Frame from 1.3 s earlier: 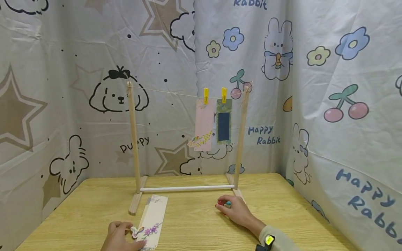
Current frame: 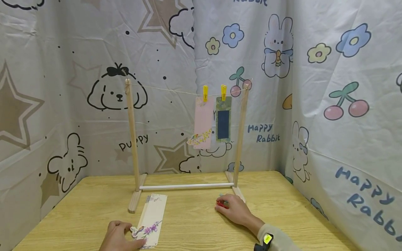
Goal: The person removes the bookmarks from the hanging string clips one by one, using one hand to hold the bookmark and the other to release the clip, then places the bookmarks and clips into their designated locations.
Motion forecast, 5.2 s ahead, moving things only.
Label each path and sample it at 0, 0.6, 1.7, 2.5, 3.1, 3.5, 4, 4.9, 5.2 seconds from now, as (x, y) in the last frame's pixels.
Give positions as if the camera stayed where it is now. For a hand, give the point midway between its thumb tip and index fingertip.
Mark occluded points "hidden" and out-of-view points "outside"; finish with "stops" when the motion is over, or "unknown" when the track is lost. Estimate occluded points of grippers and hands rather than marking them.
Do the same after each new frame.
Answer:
right hand: (214, 202) (214, 202) (216, 197) (215, 191) (217, 187) (220, 179) (220, 172) (220, 162) (219, 159)

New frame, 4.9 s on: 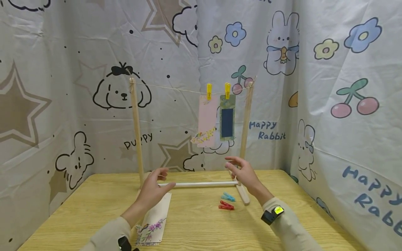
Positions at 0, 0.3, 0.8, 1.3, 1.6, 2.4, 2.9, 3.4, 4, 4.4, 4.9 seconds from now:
left hand: (173, 175) (174, 170) (180, 161) (181, 152) (183, 150) (192, 142) (196, 141) stops
right hand: (224, 160) (223, 157) (224, 150) (223, 144) (222, 141) (220, 132) (219, 127) (218, 123) (218, 118) (220, 112) (217, 104)

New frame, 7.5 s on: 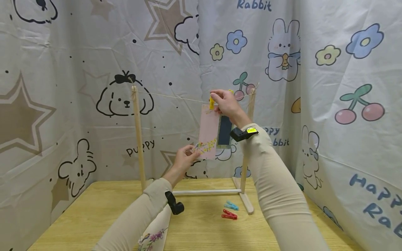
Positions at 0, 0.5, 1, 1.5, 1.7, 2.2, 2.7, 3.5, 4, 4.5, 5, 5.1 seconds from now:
right hand: (210, 94) (211, 94) (213, 95) (215, 95) (216, 95) (218, 94) (220, 91) (219, 90) (217, 93) (218, 95) stops

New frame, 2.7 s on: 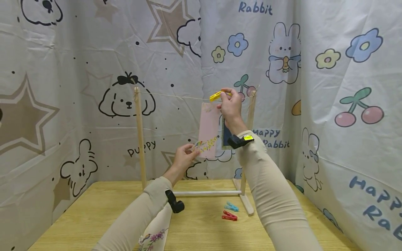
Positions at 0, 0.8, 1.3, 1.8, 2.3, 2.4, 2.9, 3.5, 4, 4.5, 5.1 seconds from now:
pink bookmark with yellow flowers: (209, 130) (207, 129) (207, 129) (206, 131) (204, 131) (204, 131) (203, 133) (203, 138) (201, 140) (198, 143) (195, 149)
yellow clothespin: (215, 96) (215, 96) (215, 100) (215, 102) (214, 104) (214, 105) (216, 108) (217, 115) (218, 119) (220, 124) (220, 132)
left hand: (199, 148) (198, 147) (198, 147) (197, 149) (195, 151) (195, 151) (194, 154) (193, 157) (191, 160) (188, 163) (186, 169)
right hand: (221, 93) (220, 92) (219, 94) (219, 96) (218, 98) (218, 99) (218, 102) (219, 108) (220, 111) (221, 117) (221, 124)

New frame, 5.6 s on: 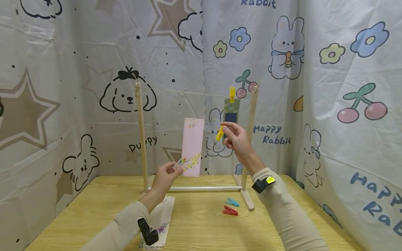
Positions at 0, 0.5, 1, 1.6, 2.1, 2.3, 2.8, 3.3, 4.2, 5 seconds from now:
pink bookmark with yellow flowers: (192, 147) (189, 148) (187, 151) (182, 158) (177, 165) (175, 169) (174, 180) (174, 191) (169, 197) (162, 210)
yellow clothespin: (220, 134) (223, 139) (223, 146) (225, 156) (224, 167) (224, 171) (221, 182) (221, 187) (220, 194) (218, 198)
left hand: (183, 167) (181, 168) (177, 172) (174, 178) (168, 185) (166, 188) (162, 193) (163, 202) (157, 208) (150, 217)
right hand: (221, 126) (223, 131) (223, 139) (225, 148) (224, 158) (222, 162) (218, 173) (217, 177) (214, 184) (212, 191)

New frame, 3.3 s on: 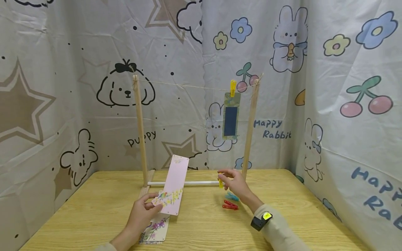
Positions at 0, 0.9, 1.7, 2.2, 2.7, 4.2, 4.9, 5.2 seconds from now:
pink bookmark with yellow flowers: (174, 185) (168, 192) (162, 204) (160, 207) (160, 212) (158, 216) stops
yellow clothespin: (221, 181) (220, 188) (218, 193) stops
left hand: (163, 197) (157, 203) (150, 212) (149, 215) (149, 219) (147, 225) stops
right hand: (217, 172) (214, 179) (212, 185) (211, 187) stops

